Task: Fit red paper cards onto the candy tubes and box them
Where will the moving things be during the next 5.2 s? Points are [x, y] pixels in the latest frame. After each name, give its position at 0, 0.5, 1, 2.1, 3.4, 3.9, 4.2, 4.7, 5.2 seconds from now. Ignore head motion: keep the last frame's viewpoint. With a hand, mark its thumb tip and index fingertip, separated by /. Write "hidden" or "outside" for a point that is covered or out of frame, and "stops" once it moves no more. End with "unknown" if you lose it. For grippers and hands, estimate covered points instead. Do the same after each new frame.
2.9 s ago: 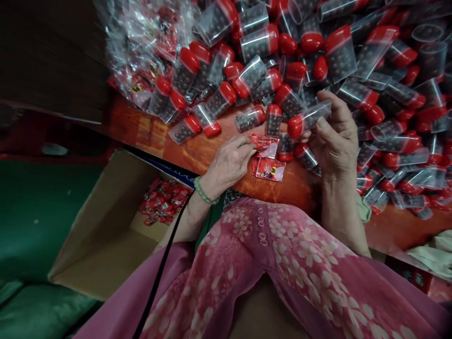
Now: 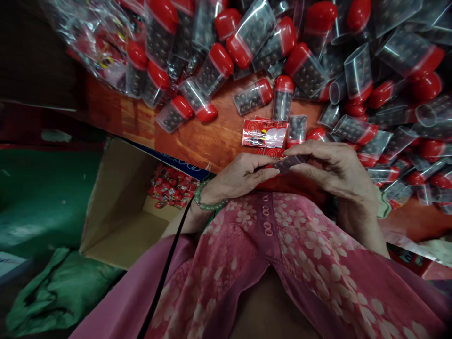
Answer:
red-capped candy tube: [282, 165] [277, 164] [267, 169] hidden hidden hidden hidden hidden hidden
red-capped candy tube: [253, 97] [253, 97] [253, 97] [253, 97] [256, 97] [318, 120] [302, 137] [304, 139] [308, 143]
red printed paper card: [265, 134] [265, 134] [265, 134] [263, 132] [267, 137] [269, 136] [266, 144] [264, 145] [266, 151]
left hand: [282, 173]/[279, 178] [279, 176]/[275, 166] [273, 159]/[270, 170] [154, 189]/[132, 180] [262, 138]/[265, 145] [269, 141]/[264, 142] [271, 149]/[264, 149] [264, 148]/[264, 147] [266, 156]/[260, 158]
right hand: [293, 167]/[284, 161] [281, 166]/[288, 153] [262, 177]/[265, 150] [272, 149]/[263, 140] [244, 103]/[246, 94] [320, 129]/[329, 109] [305, 144]/[307, 130] [306, 148]/[308, 134] [312, 151]/[313, 135]

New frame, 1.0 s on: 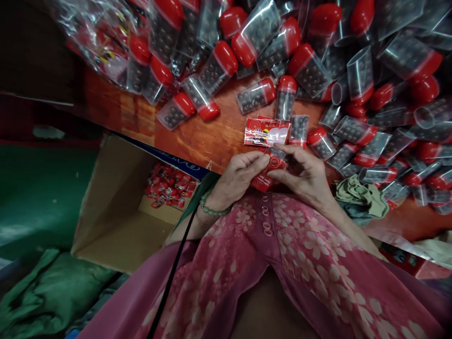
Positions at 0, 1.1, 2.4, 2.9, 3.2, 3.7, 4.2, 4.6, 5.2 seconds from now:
red-capped candy tube: [256, 96] [256, 96] [261, 96] [322, 119] [306, 136] [308, 138] [313, 141] [297, 150] [287, 156]
red printed paper card: [267, 132] [266, 131] [270, 136] [273, 135] [271, 142] [268, 144] [269, 150] [268, 155] [265, 158]
left hand: [277, 158]/[272, 169] [153, 187]/[131, 178] [265, 138]/[267, 145] [272, 140]/[268, 141] [275, 148]/[268, 147] [267, 147]/[268, 146] [269, 155]/[263, 157] [273, 159]/[265, 156] [272, 168]/[274, 156]
right hand: [265, 176]/[268, 149] [274, 149]/[265, 139] [249, 101]/[251, 93] [325, 128]/[333, 109] [309, 143]/[311, 130] [311, 147]/[312, 133] [316, 149]/[318, 134] [299, 157]/[298, 147] [287, 162]/[282, 156]

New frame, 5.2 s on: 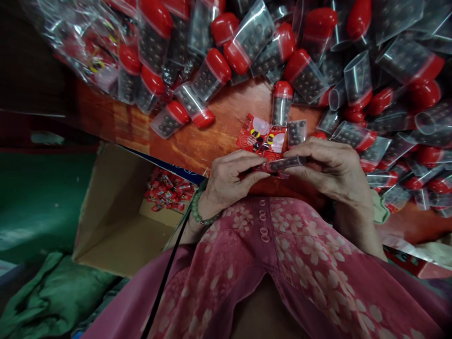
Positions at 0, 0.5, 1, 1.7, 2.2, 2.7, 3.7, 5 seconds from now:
red-capped candy tube: [284, 165] [278, 166] [282, 157] [257, 143] [257, 144] [248, 143] [249, 137] [181, 181]
red printed paper card: [261, 168] [257, 169] [247, 160] [222, 124] [217, 130] [209, 128] [227, 109] [170, 183]
left hand: [269, 177]/[271, 164] [274, 175]/[271, 167] [223, 177]/[221, 123] [237, 130]/[254, 116] [236, 129]/[261, 124] [236, 132]/[253, 127] [229, 123]/[260, 128] [183, 184]/[197, 176]
right hand: [284, 171]/[278, 165] [281, 170]/[278, 162] [285, 155]/[285, 150] [260, 153]/[262, 151] [255, 155]/[259, 153] [250, 156]/[252, 152] [251, 149]/[253, 151] [230, 213]/[240, 190]

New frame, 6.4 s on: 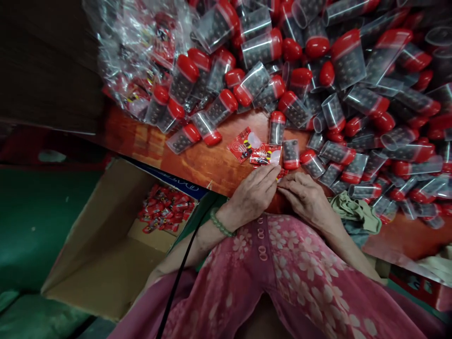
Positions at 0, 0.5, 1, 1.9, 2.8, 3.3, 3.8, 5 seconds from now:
red-capped candy tube: [290, 154] [290, 149] [315, 156] [339, 193] [318, 205] [321, 205] [340, 205] [309, 203]
red printed paper card: [280, 174] [277, 177] [275, 178] [291, 189] [290, 205] [298, 207] [314, 203] [281, 183]
left hand: [273, 188]/[279, 179] [277, 183]/[276, 180] [268, 180]/[271, 179] [297, 198]/[295, 195] [305, 213]/[299, 210] [321, 218]/[313, 212] [339, 215]/[332, 208] [313, 207]/[301, 198]
right hand: [281, 189]/[275, 188] [281, 149]/[290, 134] [317, 155]/[315, 149] [346, 202]/[356, 189] [328, 209]/[324, 199] [333, 206]/[333, 196] [353, 213]/[349, 206] [313, 216]/[316, 204]

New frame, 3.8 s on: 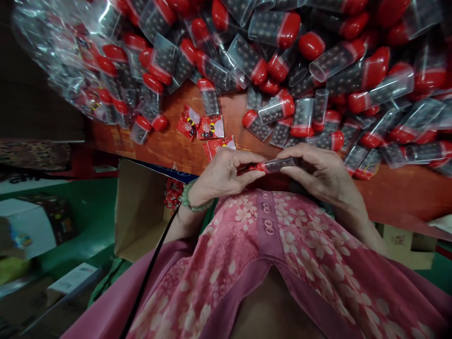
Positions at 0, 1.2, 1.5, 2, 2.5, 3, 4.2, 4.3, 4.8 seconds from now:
red-capped candy tube: [275, 166] [233, 170] [225, 164] [215, 164] [204, 150] [205, 142] [193, 139] [193, 141] [150, 168]
red printed paper card: [251, 169] [205, 157] [200, 149] [190, 148] [186, 134] [191, 132] [188, 137] [190, 139] [145, 168]
left hand: [269, 176]/[271, 170] [220, 169]/[233, 165] [190, 166]/[219, 163] [195, 161]/[222, 155] [181, 150]/[214, 146] [188, 138]/[213, 135] [190, 142]/[213, 141] [193, 146]/[216, 149] [154, 172]/[169, 169]
right hand: [280, 171]/[274, 164] [230, 178]/[245, 168] [228, 169]/[243, 161] [210, 172]/[229, 165] [203, 160]/[222, 155] [204, 154]/[225, 151] [197, 156]/[215, 149] [195, 158]/[218, 155] [186, 184]/[196, 177]

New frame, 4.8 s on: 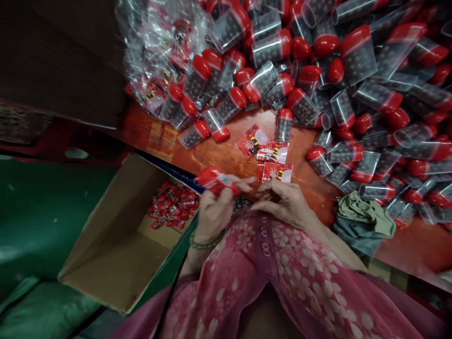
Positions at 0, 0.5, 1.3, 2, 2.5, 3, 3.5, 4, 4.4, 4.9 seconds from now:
red-capped candy tube: [320, 161] [320, 161] [318, 159] [315, 164] [313, 180] [297, 186] [295, 186] [297, 188] [292, 184] [300, 163]
red printed paper card: [277, 173] [277, 173] [281, 168] [281, 170] [283, 174] [281, 179] [274, 180] [276, 183] [278, 180] [277, 148]
left hand: [227, 188]/[233, 185] [229, 187]/[221, 175] [274, 180]/[285, 169] [280, 178]/[282, 177] [285, 181]/[281, 178] [283, 185]/[280, 183] [286, 189]/[283, 180] [291, 189]/[290, 180] [291, 185]/[290, 182] [273, 170]/[277, 142]
right hand: [252, 206]/[260, 199] [279, 190]/[278, 173] [310, 175]/[316, 160] [315, 168]/[316, 157] [313, 186]/[305, 174] [300, 190]/[284, 180] [299, 189]/[283, 180] [295, 193]/[286, 187] [293, 191]/[287, 184] [294, 171]/[291, 156]

